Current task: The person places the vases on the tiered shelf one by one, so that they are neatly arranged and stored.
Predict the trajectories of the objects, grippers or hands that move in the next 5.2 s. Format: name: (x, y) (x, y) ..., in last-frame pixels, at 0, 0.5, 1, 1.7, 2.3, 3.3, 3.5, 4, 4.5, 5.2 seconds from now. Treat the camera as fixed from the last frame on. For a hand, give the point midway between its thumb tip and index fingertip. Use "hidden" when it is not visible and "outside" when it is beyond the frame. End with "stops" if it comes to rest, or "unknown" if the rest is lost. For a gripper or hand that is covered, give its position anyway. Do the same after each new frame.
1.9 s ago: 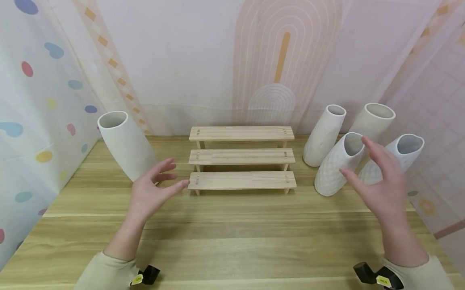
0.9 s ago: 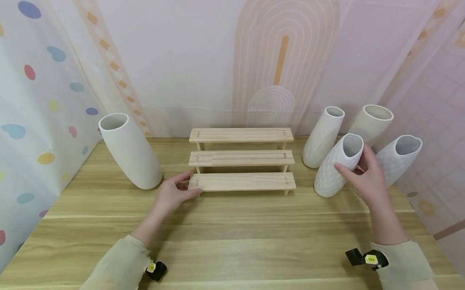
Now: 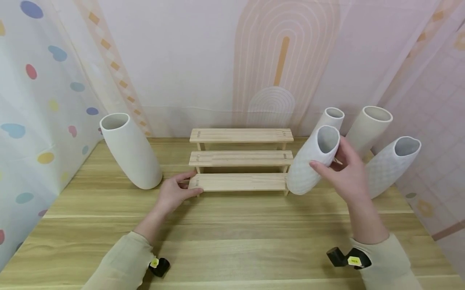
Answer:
white faceted vase with heart-shaped mouth: (312, 160) (270, 160) (234, 159) (213, 158) (209, 158) stops
right hand: (305, 149) (263, 148) (221, 147) (198, 143) (194, 143) (264, 167) (284, 170) (326, 174) (364, 177) (396, 171)

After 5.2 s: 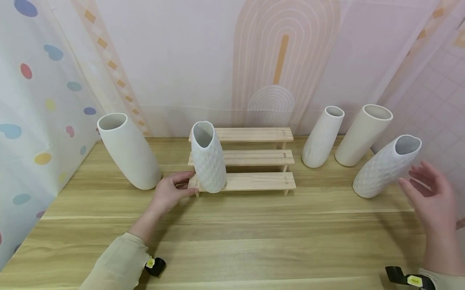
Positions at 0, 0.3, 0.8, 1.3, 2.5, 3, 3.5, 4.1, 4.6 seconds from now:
white faceted vase with heart-shaped mouth: (387, 167) (387, 167) (386, 166) (383, 169) (318, 162) (295, 162) (279, 159) (275, 157) (275, 157)
right hand: (396, 169) (387, 161) (378, 157) (374, 157) (310, 155) (287, 154) (272, 150) (266, 148) (273, 148)

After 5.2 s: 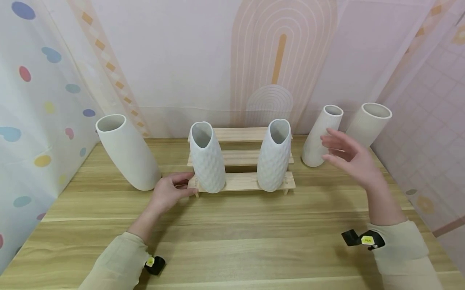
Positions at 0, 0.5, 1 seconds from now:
right hand: (313, 143) (332, 127) (324, 115)

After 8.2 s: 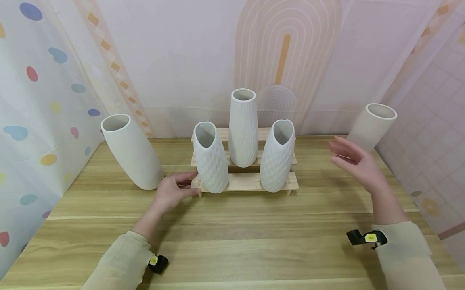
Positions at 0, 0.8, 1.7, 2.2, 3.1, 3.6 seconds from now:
cream ribbed cylindrical vase: (368, 132) (368, 132) (366, 134) (367, 136) (348, 126) (332, 106)
right hand: (320, 148) (363, 148) (353, 131) (354, 133) (332, 127) (317, 108)

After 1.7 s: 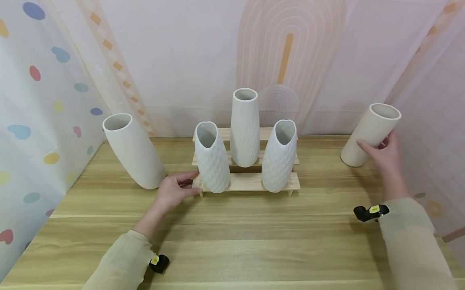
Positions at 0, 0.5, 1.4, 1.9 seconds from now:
cream ribbed cylindrical vase: (369, 135) (370, 137) (351, 126) (335, 106)
right hand: (357, 131) (357, 134) (335, 127) (320, 107)

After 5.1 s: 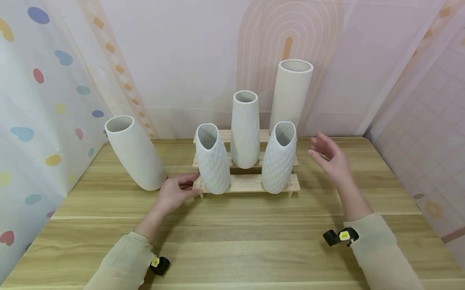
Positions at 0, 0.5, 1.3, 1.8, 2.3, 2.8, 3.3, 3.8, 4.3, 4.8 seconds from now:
large smooth white vase: (136, 153) (136, 153) (136, 153) (136, 153) (136, 153) (136, 153) (137, 153) (141, 118) (167, 101) (183, 96)
left hand: (190, 182) (189, 182) (129, 185) (108, 169) (130, 156) (134, 159) (135, 160) (144, 132) (167, 116) (181, 112)
right hand: (301, 143) (296, 163) (289, 175) (284, 179) stops

